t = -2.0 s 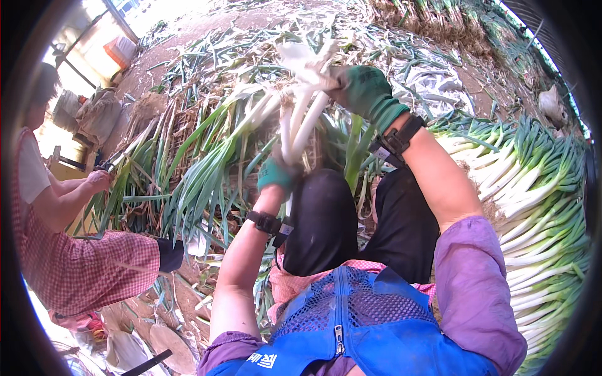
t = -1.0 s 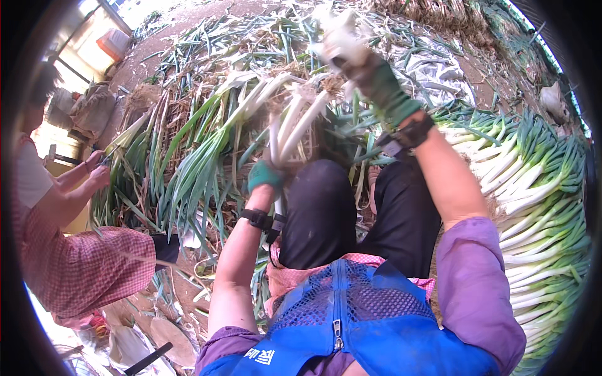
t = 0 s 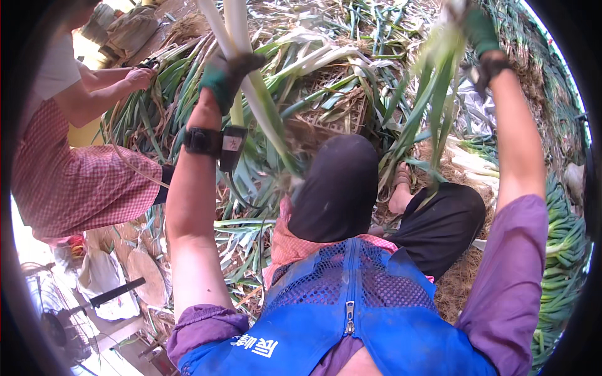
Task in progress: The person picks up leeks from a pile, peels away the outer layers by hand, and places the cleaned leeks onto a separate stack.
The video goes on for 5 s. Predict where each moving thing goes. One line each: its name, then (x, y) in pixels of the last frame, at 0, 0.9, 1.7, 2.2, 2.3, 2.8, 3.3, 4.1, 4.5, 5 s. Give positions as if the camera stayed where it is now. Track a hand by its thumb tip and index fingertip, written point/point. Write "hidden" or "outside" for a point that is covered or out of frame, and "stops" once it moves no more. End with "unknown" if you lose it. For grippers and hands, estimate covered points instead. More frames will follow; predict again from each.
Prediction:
bunch of leeks: (250, 80) (323, 50) (322, 64) (325, 56) (306, 37) (373, 70) (551, 107) (536, 259) (529, 268) hidden
left hand: (268, 52)/(258, 50) (324, 9)/(334, 15) (330, 26)/(339, 23) (347, 49)/(338, 42) (330, 21)/(330, 16) (382, 91)/(384, 65) (447, 49)/(451, 20) (409, 109)/(408, 95) (417, 122)/(420, 115) (367, 116)/(369, 110)
right hand: (441, 12)/(447, 19) (308, 86)/(317, 66) (296, 102)/(296, 90) (302, 85)/(298, 68) (311, 69)/(309, 55) (376, 45)/(376, 39) unknown

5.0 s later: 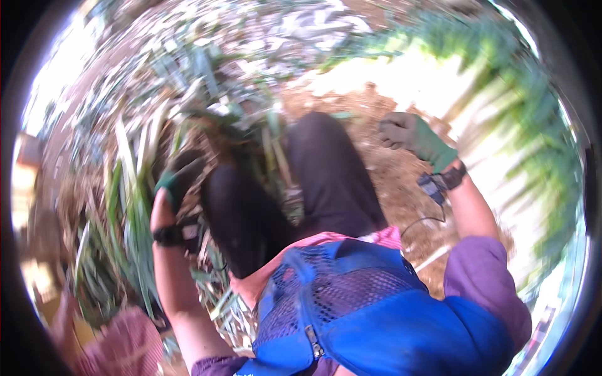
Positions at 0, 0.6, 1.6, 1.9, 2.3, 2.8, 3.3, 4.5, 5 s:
bunch of leeks: hidden (127, 190) (124, 185) (130, 188) (129, 191) (168, 171) (177, 131) (174, 201) (163, 259)
leek outer skins and leaves: hidden hidden hidden hidden hidden hidden hidden (204, 80) (257, 101)
left hand: (198, 162)/(200, 151) (156, 181)/(150, 178) (132, 182)/(119, 185) (136, 189)/(129, 193) (136, 192)/(134, 194) (182, 185)/(163, 173) (185, 141)/(178, 139) (198, 231)/(195, 205) (182, 276)/(173, 264)
right hand: (378, 129)/(373, 128) (204, 143)/(207, 147) (213, 153)/(214, 151) (217, 161)/(219, 157) (219, 162)/(220, 157) (173, 143)/(177, 149) (181, 122)/(183, 115) (203, 80)/(197, 72) (280, 67)/(276, 70)

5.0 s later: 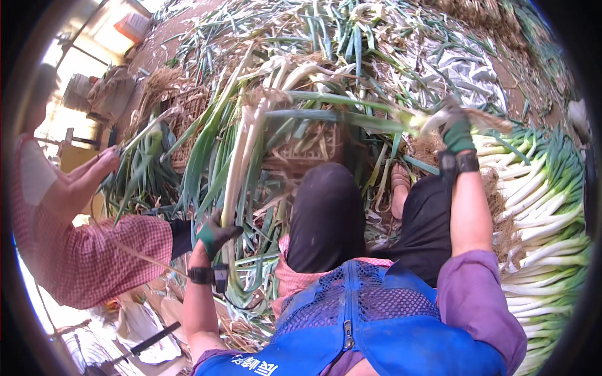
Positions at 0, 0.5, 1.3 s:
bunch of leeks: (230, 202) (250, 192) (273, 200)
left hand: (239, 229)/(235, 212) (261, 207)/(257, 188) (291, 216)/(285, 191)
right hand: (436, 105)/(430, 105) (412, 63)/(411, 67) (389, 44)/(400, 39)

